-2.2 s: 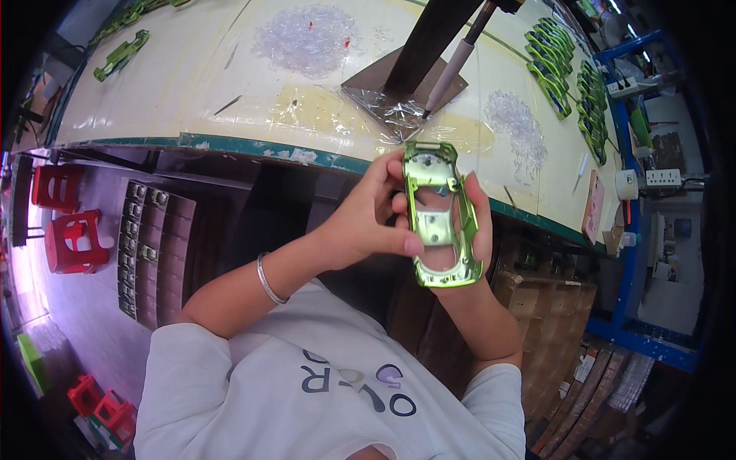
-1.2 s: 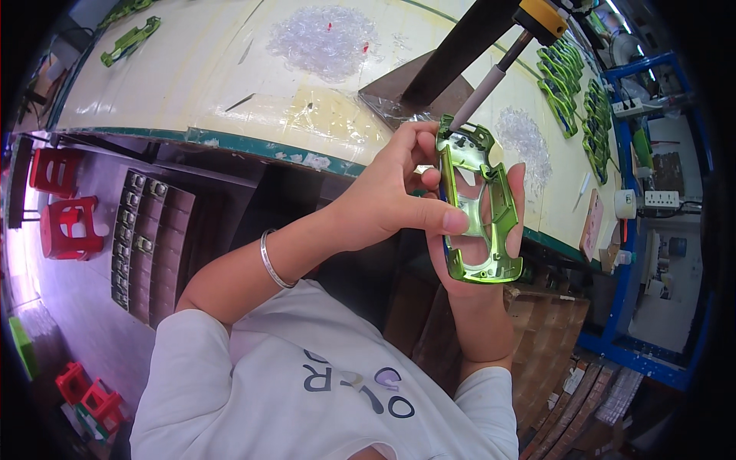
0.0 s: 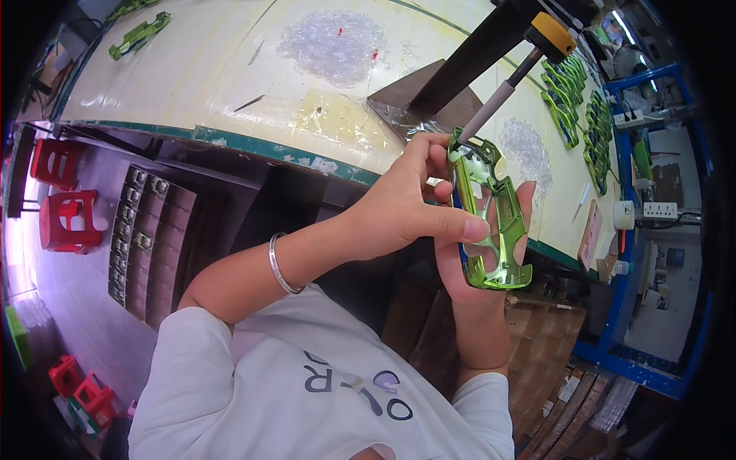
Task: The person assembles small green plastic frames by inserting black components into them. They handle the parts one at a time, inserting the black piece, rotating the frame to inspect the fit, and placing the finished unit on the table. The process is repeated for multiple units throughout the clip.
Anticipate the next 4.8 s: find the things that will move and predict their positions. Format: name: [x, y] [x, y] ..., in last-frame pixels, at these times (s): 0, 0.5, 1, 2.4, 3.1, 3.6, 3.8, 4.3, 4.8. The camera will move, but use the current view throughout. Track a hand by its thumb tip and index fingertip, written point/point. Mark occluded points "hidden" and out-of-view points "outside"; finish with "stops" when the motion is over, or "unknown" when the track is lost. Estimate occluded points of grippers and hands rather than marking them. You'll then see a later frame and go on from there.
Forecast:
green toy car shell: [488, 210] [477, 199] [464, 186] [455, 164] [596, 173] [567, 116] [563, 97] [575, 118] [575, 118]
green toy car shell: [139, 36] [139, 36] [139, 36] [139, 36] [139, 36] [139, 36] [139, 36] [139, 36] [162, 51]
left hand: [481, 232]/[454, 149] [483, 234]/[451, 148] [448, 246]/[428, 142] [438, 302]/[429, 140] [367, 221]/[377, 190] [276, 113]/[276, 107] [276, 113]/[276, 111] [254, 41]/[246, 24] [164, 71]/[161, 68]
right hand: [533, 183]/[470, 155] [535, 195]/[471, 163] [510, 174]/[458, 159] [518, 168]/[478, 166] [583, 159]/[581, 147] [547, 127]/[550, 112] [543, 109]/[546, 92] [568, 170]/[575, 157] [521, 245]/[522, 239]

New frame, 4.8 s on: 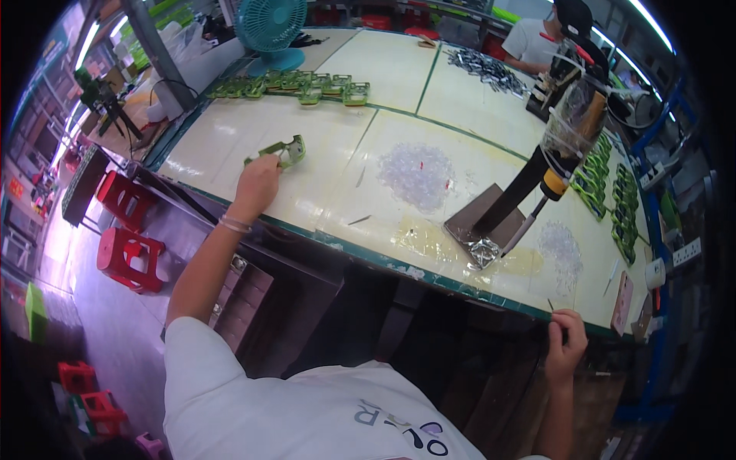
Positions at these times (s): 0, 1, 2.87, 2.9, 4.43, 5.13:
green toy car shell: [279, 153] [505, 358] [519, 354] [519, 355] [450, 347] [433, 361]
left hand: [277, 169]/[275, 166] [387, 192]/[386, 189] [471, 366]/[490, 353] [470, 366]/[489, 353] [439, 335]/[449, 344] [421, 331]/[431, 342]
right hand: [556, 323]/[557, 318] [471, 367]/[482, 338] [472, 374]/[499, 343] [472, 374]/[498, 344] [442, 375]/[462, 345] [564, 292]/[566, 295]

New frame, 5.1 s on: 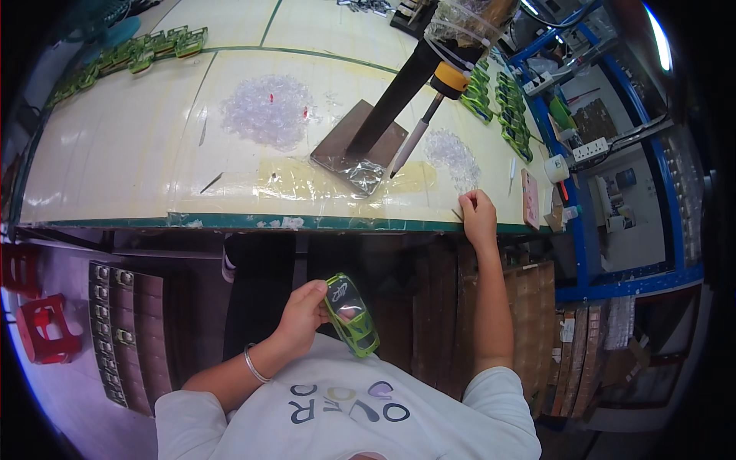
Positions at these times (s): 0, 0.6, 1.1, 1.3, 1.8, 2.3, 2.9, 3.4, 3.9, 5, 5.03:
green toy car shell: [351, 315] [344, 320] [349, 320] [346, 321] [345, 324] [362, 315] [358, 317] [359, 308] [363, 285] [422, 226] [423, 225]
left hand: [323, 283]/[339, 291] [317, 289]/[333, 296] [324, 290]/[339, 298] [322, 290]/[337, 298] [321, 293]/[336, 300] [351, 291]/[362, 302] [355, 303]/[358, 312] [358, 307]/[358, 303] [363, 305]/[347, 255] [409, 243]/[392, 174] [410, 243]/[392, 174]
right hand: [463, 198]/[466, 201] [466, 192]/[462, 196] [458, 198]/[459, 200] [455, 198]/[456, 200] [455, 200]/[458, 205] [405, 267]/[406, 266] [388, 285]/[388, 286] [385, 295]/[377, 256] [347, 317]/[356, 288] [452, 198]/[404, 184] [453, 198]/[403, 183]

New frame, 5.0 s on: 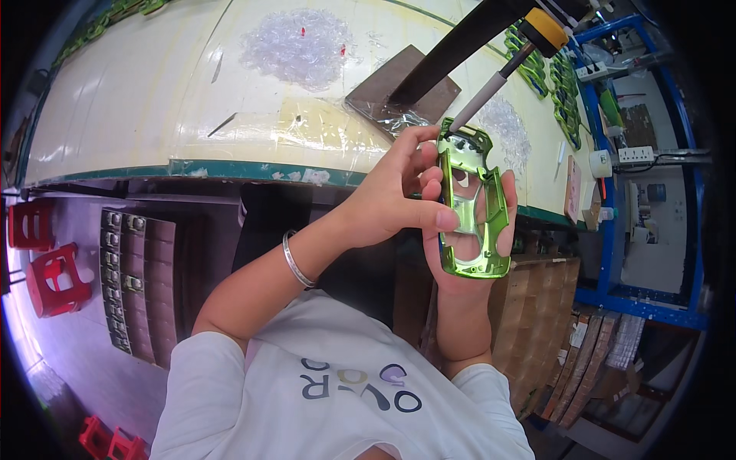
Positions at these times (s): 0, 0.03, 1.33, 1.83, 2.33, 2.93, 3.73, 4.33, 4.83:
green toy car shell: [471, 201] [472, 201] [485, 197] [472, 194] [478, 191] [487, 186] [487, 185] [487, 243] [506, 248]
left hand: [455, 221]/[441, 133] [457, 221]/[442, 133] [478, 202]/[447, 143] [469, 210]/[434, 138] [455, 254]/[415, 140] [459, 261]/[424, 134] [458, 259]/[424, 131] unknown
right hand: [508, 175]/[457, 147] [509, 175]/[457, 147] [524, 184]/[464, 156] [506, 173]/[448, 156] [498, 161]/[451, 157] [502, 157]/[451, 147] [502, 157]/[451, 149] [504, 218]/[488, 240] [524, 227]/[494, 228]

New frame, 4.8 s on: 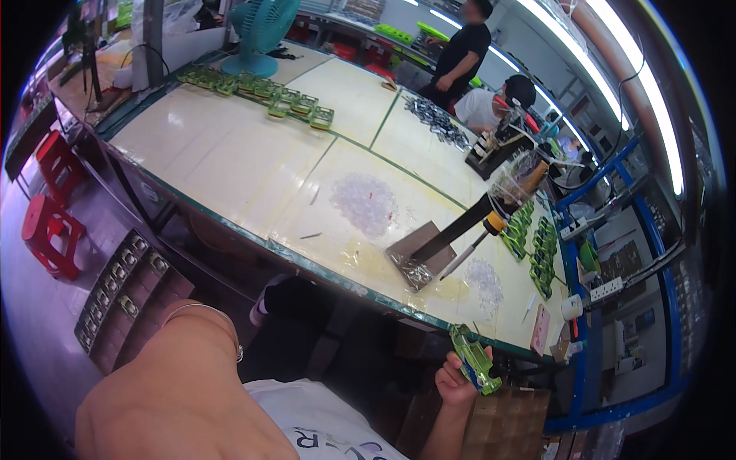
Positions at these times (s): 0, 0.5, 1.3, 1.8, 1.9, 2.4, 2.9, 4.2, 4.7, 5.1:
green toy car shell: [474, 359] [483, 357] [536, 296] [508, 250] [507, 245] [511, 235] [514, 245] stops
right hand: [490, 349]/[466, 345] [497, 343]/[472, 338] [537, 293]/[529, 286] [495, 261]/[500, 246] [497, 257]/[500, 242] [502, 245]/[506, 231] [529, 296]/[522, 311] [520, 307]/[513, 323] stops

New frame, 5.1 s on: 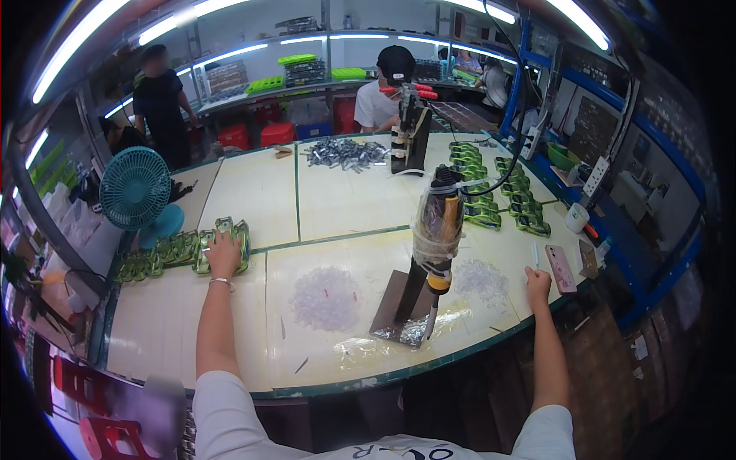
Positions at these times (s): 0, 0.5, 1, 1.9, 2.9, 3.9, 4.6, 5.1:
bunch of green car shells: [222, 248] [222, 253] [220, 287] [253, 331] stops
bunch of green car shells: [176, 250] [176, 250] [176, 250] [169, 254] [178, 299] [195, 316] [195, 316] hidden
left hand: [238, 241]/[226, 233] [239, 246]/[229, 239] [236, 274]/[224, 275] [176, 248]/[164, 246] [192, 301]/[176, 296] unknown
right hand: [527, 268]/[529, 283] [526, 266]/[529, 282] [524, 261]/[528, 277] [533, 260]/[537, 273] [523, 257]/[526, 270] [566, 237]/[564, 246] [573, 282]/[569, 295] [548, 297]/[546, 310]

